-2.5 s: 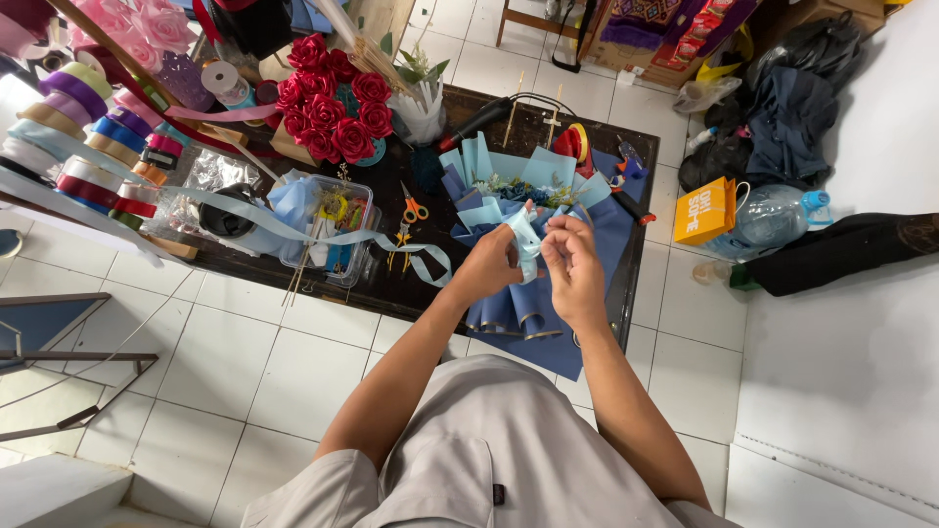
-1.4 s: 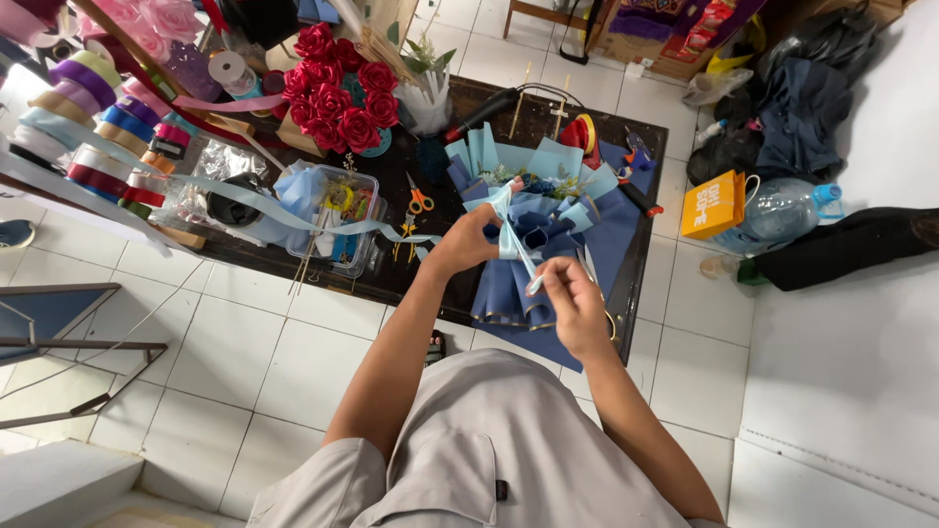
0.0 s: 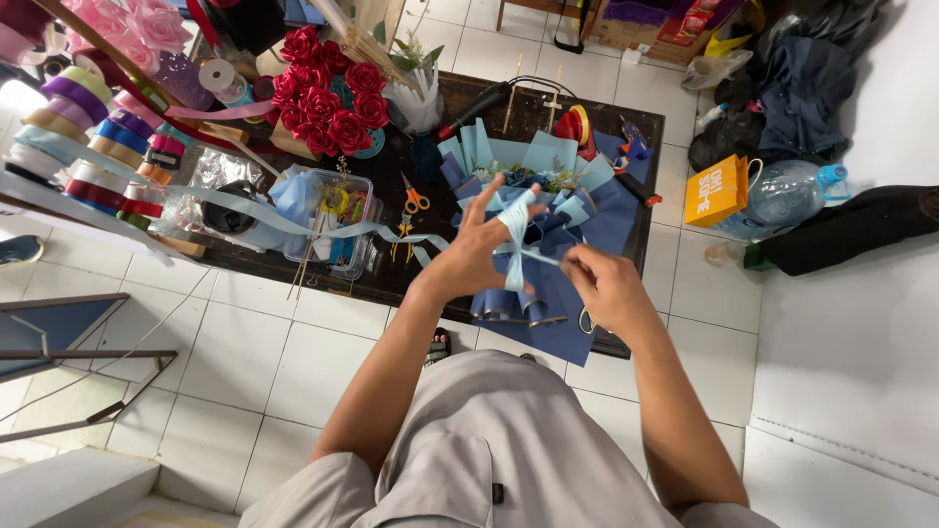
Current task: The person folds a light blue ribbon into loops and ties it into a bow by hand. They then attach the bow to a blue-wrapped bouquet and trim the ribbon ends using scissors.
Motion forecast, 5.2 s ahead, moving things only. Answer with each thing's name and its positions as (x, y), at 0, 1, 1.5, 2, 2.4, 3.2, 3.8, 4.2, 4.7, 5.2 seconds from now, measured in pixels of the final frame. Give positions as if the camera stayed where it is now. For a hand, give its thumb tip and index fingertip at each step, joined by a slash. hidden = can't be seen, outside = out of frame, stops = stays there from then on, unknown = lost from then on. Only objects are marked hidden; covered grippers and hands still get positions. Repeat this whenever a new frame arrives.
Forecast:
light blue ribbon bow: (516, 245) (526, 263) (522, 265) (504, 254) (515, 270) (509, 256) (508, 258) (524, 276) (523, 258) (525, 247)
left hand: (538, 293)/(541, 201) (535, 304)/(537, 264) (530, 301)/(531, 264) (531, 294)/(524, 255) (523, 309)/(517, 281) (527, 306)/(521, 237) (523, 319)/(534, 228) (537, 316)/(548, 262) (512, 250)/(521, 268) (524, 244)/(521, 238)
right hand: (562, 272)/(559, 278) (546, 220)/(546, 221) (553, 219)/(555, 222) (599, 203)/(590, 215) (538, 238)/(542, 235) (528, 272)/(530, 274) (522, 316)/(521, 313) (566, 270)/(556, 244) (530, 264)/(522, 268) (525, 256)/(515, 266)

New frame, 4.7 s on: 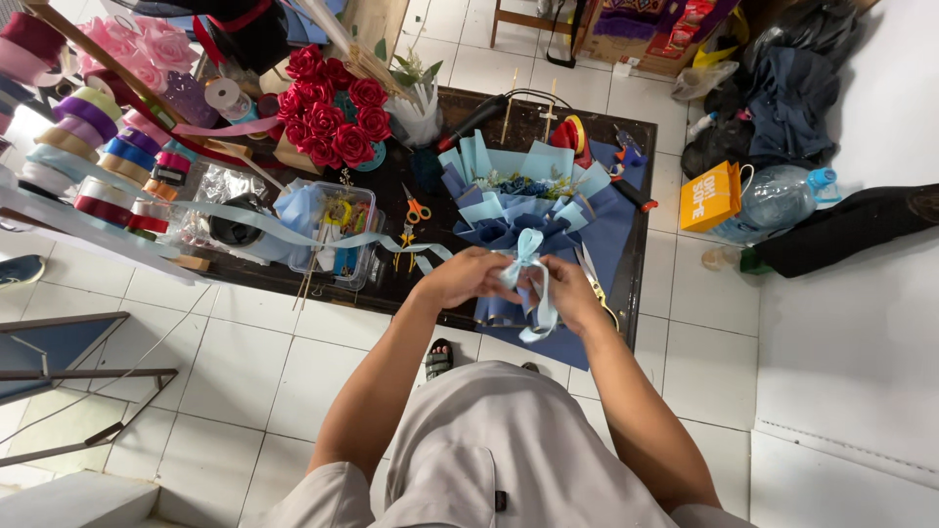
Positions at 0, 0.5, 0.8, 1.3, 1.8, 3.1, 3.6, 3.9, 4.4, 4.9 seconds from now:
light blue ribbon bow: (527, 264) (528, 253) (523, 248) (557, 210) (541, 221) (572, 255) (557, 212) (556, 213) (567, 202) (566, 204)
left hand: (515, 255)/(525, 273) (528, 249)/(524, 244) (521, 249)/(523, 239) (526, 203)/(539, 165) (537, 174)/(545, 179) (539, 206)/(535, 209) (533, 172)/(538, 186) (527, 176)/(535, 188) (538, 196)/(539, 179) (523, 244)/(527, 240)
right hand: (533, 270)/(525, 274) (528, 261)/(518, 271) (566, 269)/(565, 250) (578, 241)/(583, 243) (559, 263)/(563, 269) (615, 300)/(622, 299) (554, 240)/(610, 201) (552, 241)/(566, 235) (575, 209)/(584, 206) (569, 211)/(568, 214)

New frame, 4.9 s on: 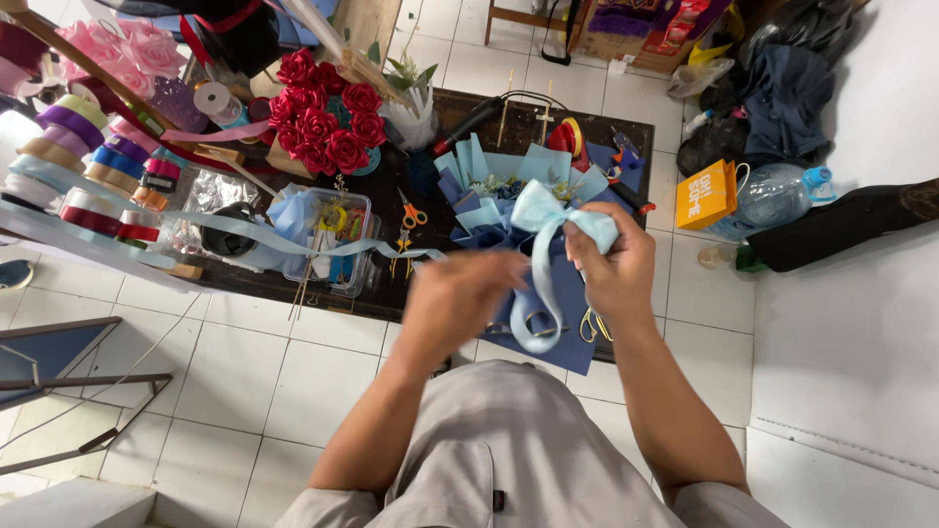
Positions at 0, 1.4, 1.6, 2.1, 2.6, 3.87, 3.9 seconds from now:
light blue ribbon bow: (563, 219) (496, 268) (500, 282) (496, 297) (507, 298) (509, 287) (508, 287)
left hand: (520, 264)/(525, 260) (491, 272)/(488, 270) (492, 289)/(489, 285) (492, 310)/(488, 301) (501, 306)/(496, 295) (510, 292)/(507, 298) (511, 292)/(508, 299)
right hand: (566, 226)/(565, 229) (524, 293)/(527, 292) (529, 277)/(523, 276) (504, 294)/(513, 283) (518, 309)/(514, 304) (498, 304)/(520, 284) (500, 303)/(519, 283)

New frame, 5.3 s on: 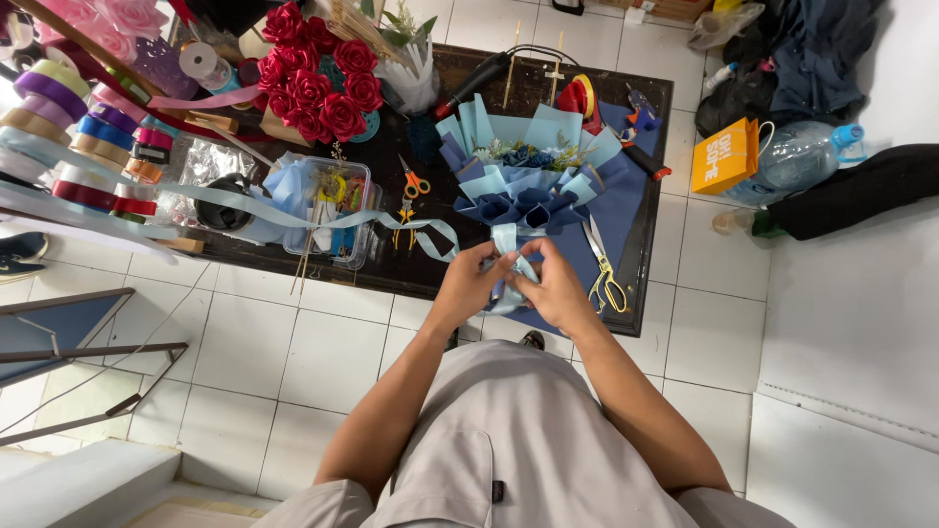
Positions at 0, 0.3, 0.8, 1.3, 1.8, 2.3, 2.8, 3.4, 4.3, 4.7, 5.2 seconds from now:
light blue ribbon bow: (509, 258) (503, 257) (514, 266) (520, 253) (524, 251) (525, 255) (537, 231) (537, 225) (545, 235) (544, 241) (554, 262)
left hand: (513, 255)/(508, 272) (505, 250)/(504, 264) (513, 261)/(512, 273) (521, 250)/(507, 262) (510, 251)/(514, 249) (510, 255)/(513, 252) (535, 281)/(530, 256) (539, 227)/(526, 210) (540, 236)/(539, 200) (524, 218)/(533, 187) (548, 222)/(554, 206)
right hand: (508, 277)/(521, 257) (529, 266)/(532, 261) (544, 271)/(538, 267) (534, 261)/(529, 267) (525, 258)/(525, 262) (533, 264)/(553, 292) (547, 239)/(538, 253) (540, 232)/(535, 237) (580, 265)/(575, 278) (566, 278)/(564, 274) (569, 313)/(573, 312)

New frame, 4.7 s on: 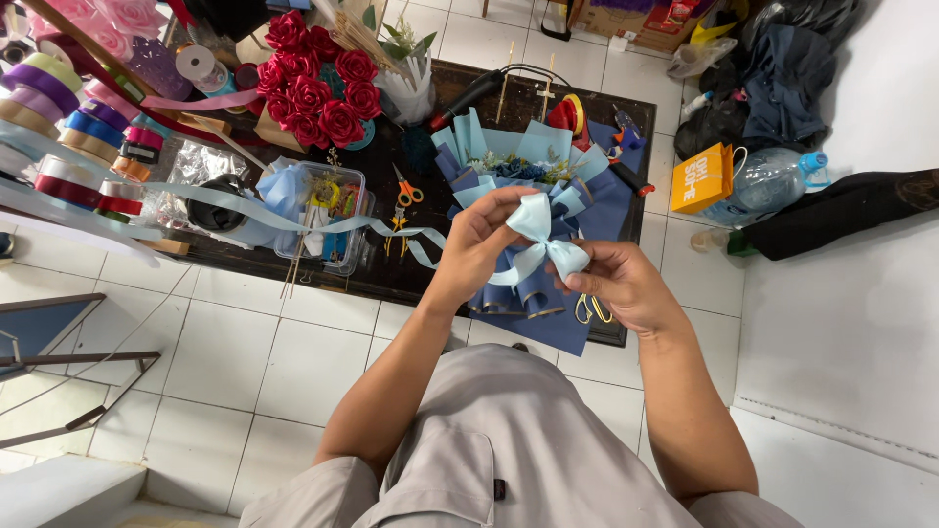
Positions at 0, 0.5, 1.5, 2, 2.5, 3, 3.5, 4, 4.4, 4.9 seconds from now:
light blue ribbon bow: (543, 243) (552, 265) (565, 263) (570, 279) (588, 231) (583, 224) (540, 221) (551, 225) (552, 237) (563, 239)
left hand: (524, 221)/(534, 191) (547, 225)/(553, 211) (539, 224)/(551, 212) (534, 248)/(544, 238) (560, 216)/(579, 200) (583, 237)/(602, 198) (541, 217)/(556, 201) (506, 226)/(544, 202) (553, 246)/(560, 205) (556, 251)/(570, 200)
right hand: (563, 280)/(561, 277) (566, 314)/(569, 314) (605, 310)/(601, 315) (619, 319)/(630, 340) (625, 229)/(621, 244) (612, 230)/(612, 243) (622, 215)/(634, 187) (583, 241)/(586, 215) (585, 245)/(590, 223) (576, 248)/(577, 238)

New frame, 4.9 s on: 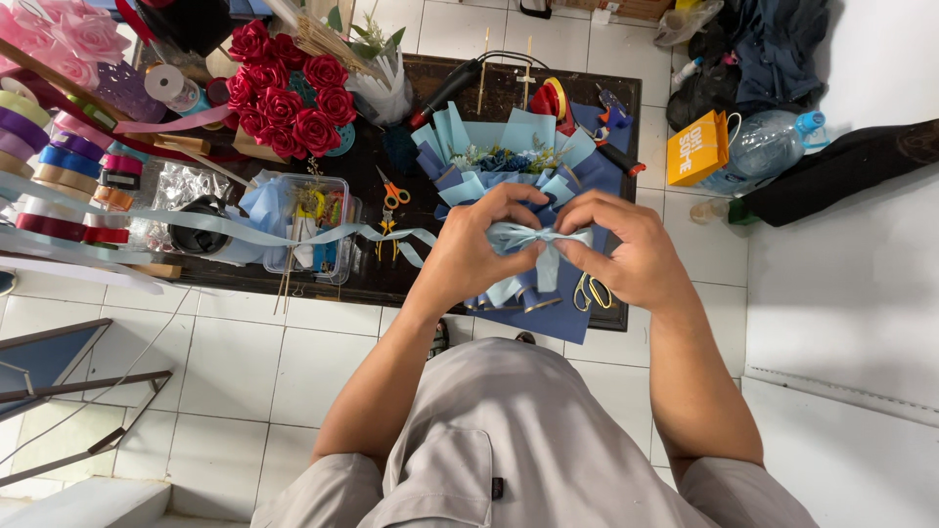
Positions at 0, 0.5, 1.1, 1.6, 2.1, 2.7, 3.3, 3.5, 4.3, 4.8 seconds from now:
light blue ribbon bow: (543, 236) (541, 231) (537, 226) (528, 233) (533, 240) (516, 248) (573, 269) (579, 285) (573, 281) (560, 255)
left hand: (537, 249)/(545, 196) (529, 243)/(523, 189) (545, 238)/(527, 184) (535, 235)/(520, 197) (540, 252)/(533, 205) (494, 200)/(496, 197) (539, 286)/(528, 209) (545, 308)/(536, 229) (566, 285)/(573, 277) (550, 263)/(558, 249)
right hand: (557, 243)/(557, 234) (553, 230)/(555, 227) (548, 223)/(551, 210) (560, 265)/(562, 239) (547, 280)/(543, 266) (528, 303)/(523, 281) (593, 310)/(587, 292) (600, 320)/(590, 307) (609, 303)/(608, 295) (589, 269)/(573, 259)

